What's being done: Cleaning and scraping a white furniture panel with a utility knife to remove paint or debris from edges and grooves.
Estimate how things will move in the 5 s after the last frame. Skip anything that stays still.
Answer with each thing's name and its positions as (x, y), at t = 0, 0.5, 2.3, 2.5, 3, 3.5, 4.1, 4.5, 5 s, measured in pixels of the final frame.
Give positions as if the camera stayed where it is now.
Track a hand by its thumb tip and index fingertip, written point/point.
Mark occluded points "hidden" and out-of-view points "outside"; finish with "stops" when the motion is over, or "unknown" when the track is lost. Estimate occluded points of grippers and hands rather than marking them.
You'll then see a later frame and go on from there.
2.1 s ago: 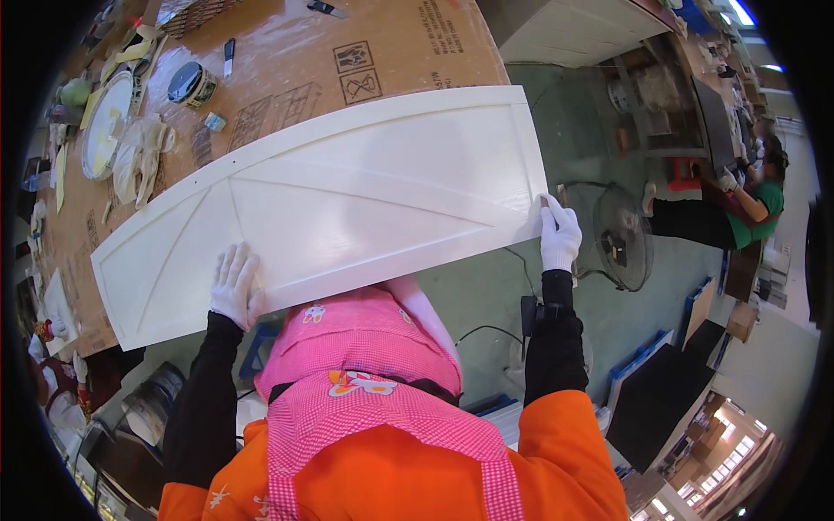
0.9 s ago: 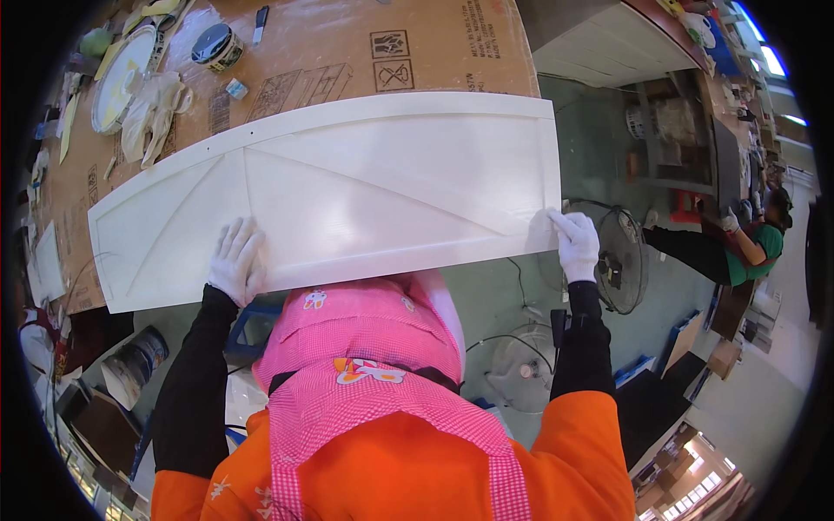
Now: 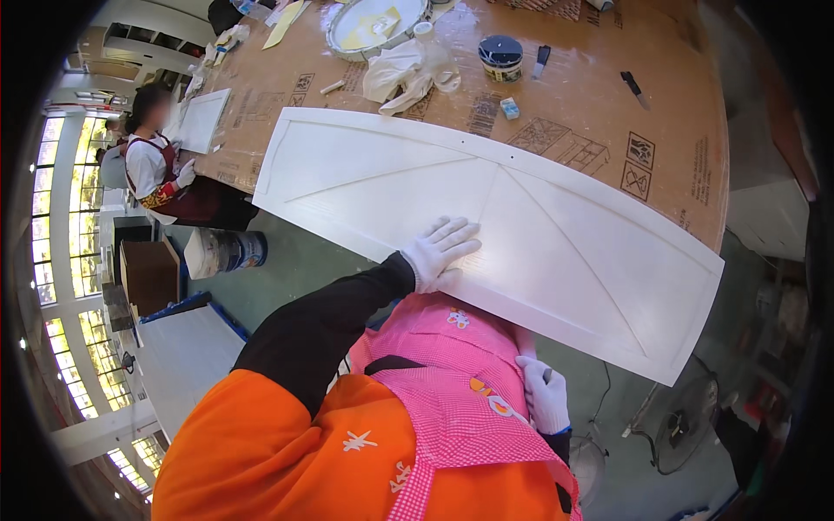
long white furniture panel: (489, 228) (448, 212) (524, 238) (500, 224) (506, 211) (506, 206) (509, 213) (518, 211) (528, 215)
utility knife blade: (524, 362) (478, 311) hidden hidden hidden hidden hidden hidden hidden
left hand: (455, 272)/(476, 242) (445, 151)/(437, 121) (471, 287)/(500, 278) (524, 331)/(555, 319) (547, 323)/(576, 317) (554, 316)/(582, 308) stops
right hand: (533, 368)/(522, 364) (489, 301)/(468, 305) unknown

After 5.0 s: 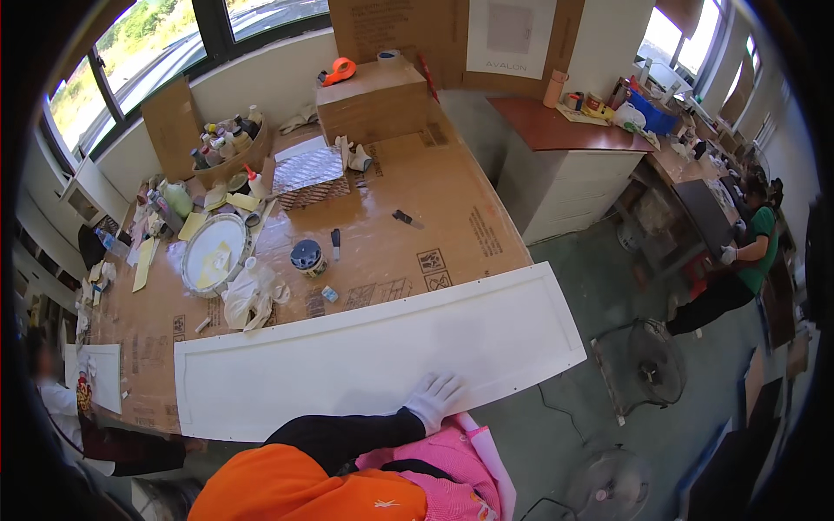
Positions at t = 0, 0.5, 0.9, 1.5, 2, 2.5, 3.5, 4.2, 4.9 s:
long white furniture panel: (383, 358) (388, 356) (391, 360) (403, 353) (401, 350) (405, 355) (442, 357) (446, 354) (451, 350)
utility knife blade: hidden hidden hidden hidden (549, 449) (534, 442) (579, 357) (569, 360) (578, 357)
left hand: (449, 410)/(462, 390) (446, 411)/(463, 389) (444, 413)/(461, 390) (443, 412)/(459, 388) (440, 407)/(454, 387) (439, 408)/(452, 391) (511, 448)/(502, 444) (485, 427)/(483, 422) (475, 390)/(493, 401)

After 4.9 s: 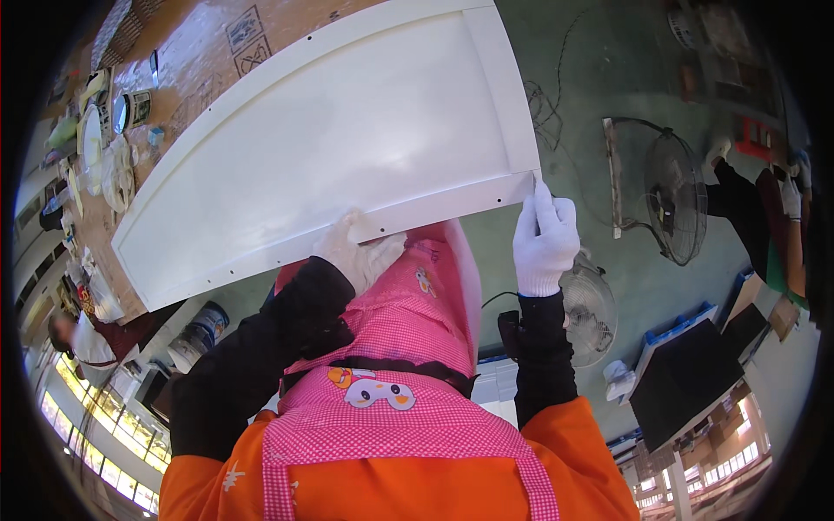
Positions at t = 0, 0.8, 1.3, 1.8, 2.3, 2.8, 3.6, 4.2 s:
utility knife blade: (536, 185) (532, 185) (520, 188) (530, 187) (525, 185) (525, 187) (563, 114) (404, 90)
left hand: (351, 209)/(388, 219) (356, 215)/(391, 214) (350, 209)/(386, 212) (349, 210)/(386, 215) (350, 209)/(388, 211) (357, 212)/(394, 219) outside/(716, 465) outside
right hand: (523, 204)/(531, 178) (529, 205)/(536, 177) (518, 207)/(525, 179) (524, 208)/(531, 181) (524, 206)/(530, 180) (531, 207)/(536, 182) (553, 133)/(564, 109) (410, 107)/(411, 87)

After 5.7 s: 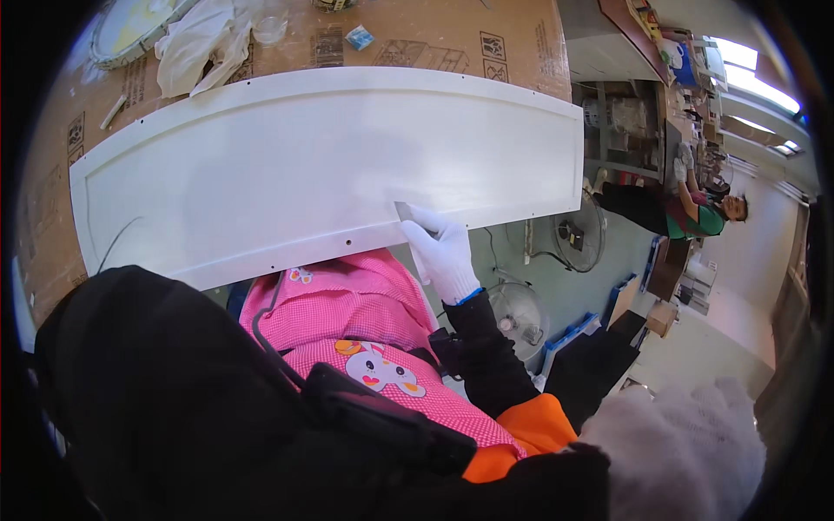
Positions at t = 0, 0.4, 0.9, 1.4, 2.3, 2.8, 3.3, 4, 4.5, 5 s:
long white furniture panel: (332, 163) (332, 163) (332, 163) (332, 163) (332, 163) (329, 177) (331, 184) (345, 181) (345, 177) (321, 170)
utility knife blade: (408, 215) (406, 224) (416, 204) (433, 187) (476, 146) (558, 109) (410, 91) (534, 94) (541, 108) (306, 102)
left hand: (618, 412)/(629, 383) (610, 419)/(620, 393) (620, 410)/(627, 388) (641, 395)/(643, 376) (688, 308)/(680, 300) (277, 171)/(243, 128) (271, 191)/(219, 142) (270, 198)/(217, 144) (278, 192)/(222, 138) (299, 180)/(237, 132)
right hand: (402, 221)/(403, 207) (410, 231)/(401, 217) (421, 211)/(409, 204) (441, 191)/(428, 191) (485, 149)/(471, 150) (555, 109)/(555, 108) (437, 102)/(440, 87) (524, 99)/(526, 92) (544, 112)/(536, 105) (317, 96)/(323, 78)

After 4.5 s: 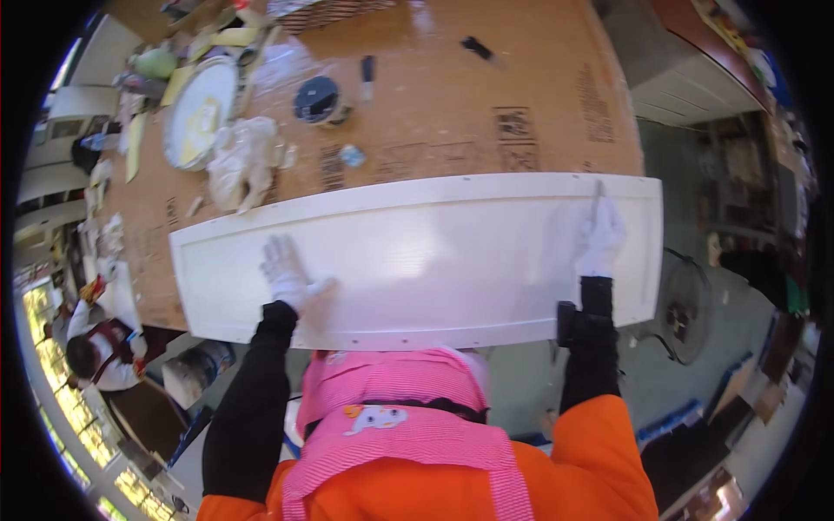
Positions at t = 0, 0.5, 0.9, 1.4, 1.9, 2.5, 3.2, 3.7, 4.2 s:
long white furniture panel: (410, 263) (363, 266) (313, 266) (313, 269) stops
utility knife blade: (599, 191) (337, 212) (332, 200) (350, 209) (254, 217) (227, 226) (194, 241) (200, 234) (221, 220)
left hand: (328, 282)/(279, 237) (335, 279)/(287, 235) (184, 288)/(182, 283) (206, 317)/(206, 321) (190, 249)/(171, 236) (191, 249)/(172, 235) unknown
right hand: (601, 198)/(595, 187) (345, 207)/(350, 189) (323, 210)/(328, 192) (337, 213)/(350, 199) (251, 228)/(251, 210) (228, 236)/(228, 219) (201, 249)/(192, 238) (203, 245)/(201, 232) (220, 233)/(221, 220)

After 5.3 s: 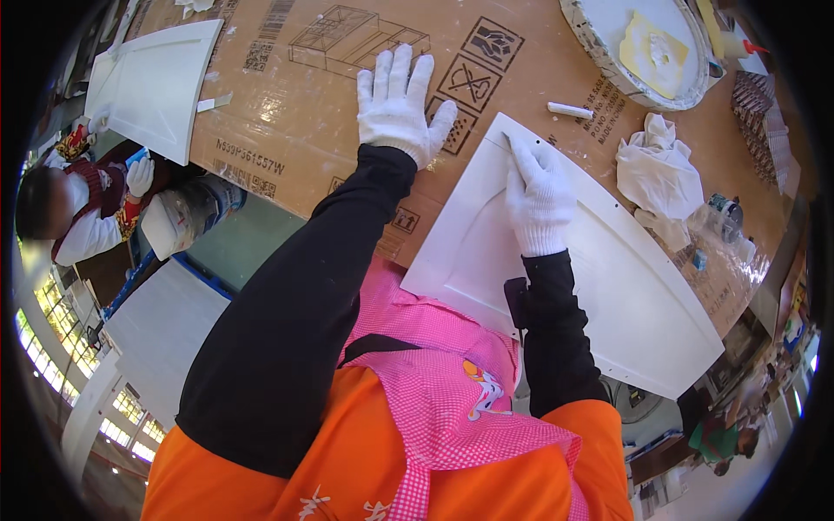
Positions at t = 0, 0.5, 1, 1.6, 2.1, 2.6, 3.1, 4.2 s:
utility knife blade: (507, 139) (480, 159) (454, 216) (444, 250) (450, 234) (504, 179) (518, 171) (420, 246)
right hand: (519, 170)/(514, 142) (500, 186)/(479, 158) (470, 227)/(450, 209) (473, 259)/(445, 244) (491, 229)/(466, 211) (527, 201)/(515, 174) (535, 197)/(522, 170) (461, 231)/(440, 214)

